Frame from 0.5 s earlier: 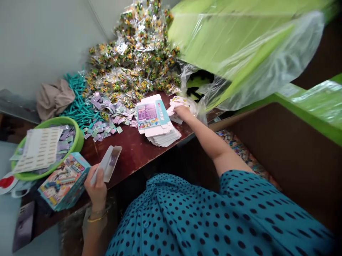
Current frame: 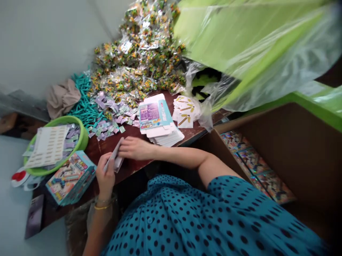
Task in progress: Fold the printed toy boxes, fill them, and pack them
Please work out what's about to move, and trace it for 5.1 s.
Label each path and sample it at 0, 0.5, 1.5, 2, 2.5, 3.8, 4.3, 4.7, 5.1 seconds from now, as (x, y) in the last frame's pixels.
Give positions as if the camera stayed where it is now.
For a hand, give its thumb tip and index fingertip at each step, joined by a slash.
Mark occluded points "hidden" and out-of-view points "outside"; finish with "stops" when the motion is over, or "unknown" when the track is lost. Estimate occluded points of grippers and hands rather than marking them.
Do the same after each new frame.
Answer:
printed teal toy box: (115, 156) (118, 159) (118, 157) (118, 157) (118, 157) (110, 154) (102, 150) (100, 150) (113, 150)
black studded plate: hidden hidden (122, 130) (116, 148) (114, 153) hidden hidden hidden hidden
small clear bag of toy bricks: hidden hidden (115, 110) (112, 154) (113, 155) (132, 147) (111, 155) hidden hidden
teal plastic tool: hidden hidden hidden hidden (115, 153) (124, 145) hidden hidden hidden
left hand: (112, 158)/(114, 156) (134, 169)/(131, 161) (113, 131)/(121, 130) (105, 146)/(112, 143) unknown

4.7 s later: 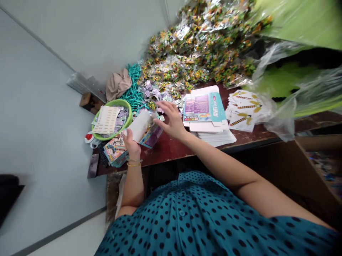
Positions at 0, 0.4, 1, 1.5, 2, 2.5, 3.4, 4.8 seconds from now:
printed teal toy box: (145, 129) (155, 133) (154, 139) (155, 138) (160, 140) (152, 136) (162, 140) (116, 149)
printed teal toy box: (116, 149) (116, 149) (116, 149) (116, 149) (119, 146) (127, 164) (118, 150) hidden
left hand: (130, 127)/(135, 124) (143, 134)/(145, 131) (146, 133)/(150, 129) (151, 144)/(153, 138) (130, 151)/(123, 142) unknown
right hand: (153, 122)/(150, 115) (155, 124)/(153, 119) (154, 133)/(147, 130) (160, 140)/(151, 135) (157, 127)/(155, 124) (126, 147)/(118, 142) (166, 164)/(157, 153) (188, 124)/(189, 113)

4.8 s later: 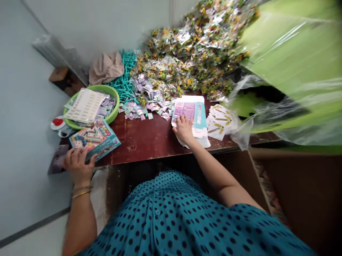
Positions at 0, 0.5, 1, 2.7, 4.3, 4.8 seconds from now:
printed teal toy box: (189, 114) (146, 145) (151, 144) (141, 162) (143, 143) (141, 134)
left hand: (98, 153)/(91, 148) (137, 143)/(136, 139) (142, 137)/(141, 137) (128, 147)/(126, 140) (155, 156)/(152, 142) (146, 141)/(148, 134)
right hand: (175, 126)/(178, 115) (148, 150)/(151, 134) (157, 137)/(162, 124) unknown

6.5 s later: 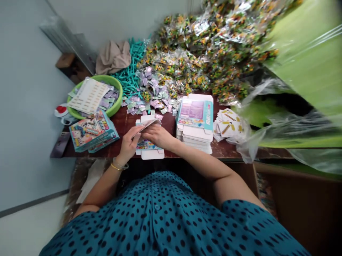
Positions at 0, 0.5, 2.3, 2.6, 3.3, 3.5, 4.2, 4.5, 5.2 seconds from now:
printed teal toy box: (147, 130) (138, 132) (143, 127) (143, 127) (143, 127) (144, 131) (140, 123) (138, 121) (145, 126)
small clear bag of toy bricks: hidden hidden (151, 120) (157, 123) (146, 130) (165, 129) hidden hidden hidden
teal plastic tool: hidden hidden (155, 124) (156, 127) (142, 133) hidden hidden hidden hidden
black studded plate: hidden hidden hidden (235, 98) (154, 132) (170, 133) hidden hidden hidden
left hand: (140, 134)/(146, 129) (127, 129)/(136, 127) (152, 121)/(156, 117) (158, 122)/(162, 122) (150, 133)/(149, 126) (155, 151)/(156, 134) (151, 134)/(153, 126) (140, 124)/(144, 120) (131, 116)/(132, 112)
right hand: (143, 140)/(141, 141) (137, 141)/(132, 142) unknown

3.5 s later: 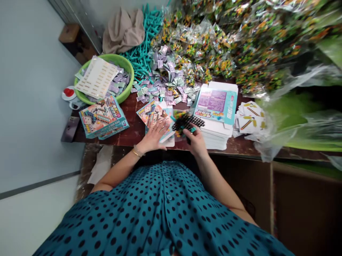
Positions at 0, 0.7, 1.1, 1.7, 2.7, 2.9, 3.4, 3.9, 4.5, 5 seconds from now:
printed teal toy box: (155, 119) (152, 111) (151, 109) (158, 115) (157, 119) (157, 120) (159, 120) (121, 113) (93, 114) (92, 110)
left hand: (167, 141)/(169, 123) (166, 123)/(167, 115) (156, 112)/(159, 107) (146, 102)/(146, 98) (149, 114)/(153, 107) (153, 123)/(155, 114) (159, 132)/(167, 127) (114, 135)/(116, 129) (97, 131)/(89, 123) (172, 122)/(174, 119)
right hand: (183, 129)/(185, 124) (161, 118)/(165, 117) (161, 115)/(157, 109) (167, 102)/(161, 95) (162, 111)/(155, 107) (167, 116)/(158, 112) (170, 118)/(181, 98) (135, 116)/(139, 91) (122, 110)/(121, 100) (207, 119)/(216, 111)

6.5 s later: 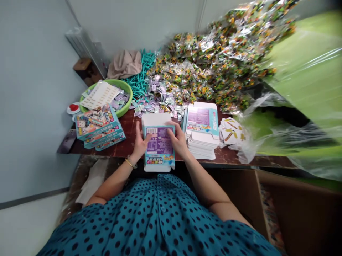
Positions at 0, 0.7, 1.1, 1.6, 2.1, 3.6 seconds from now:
printed teal toy box: (159, 144) (147, 164) (148, 163) (145, 161) (148, 140) (141, 123)
left hand: (151, 133)/(145, 122) (138, 146)/(139, 138) (136, 146)/(141, 141) (132, 149)/(135, 147) (161, 157)/(161, 142) (136, 122)/(137, 120)
right hand: (170, 129)/(169, 123) (149, 144)/(146, 145) (148, 147)/(145, 146) (152, 159)/(153, 146) (167, 125)/(163, 124) (150, 126)/(148, 127)

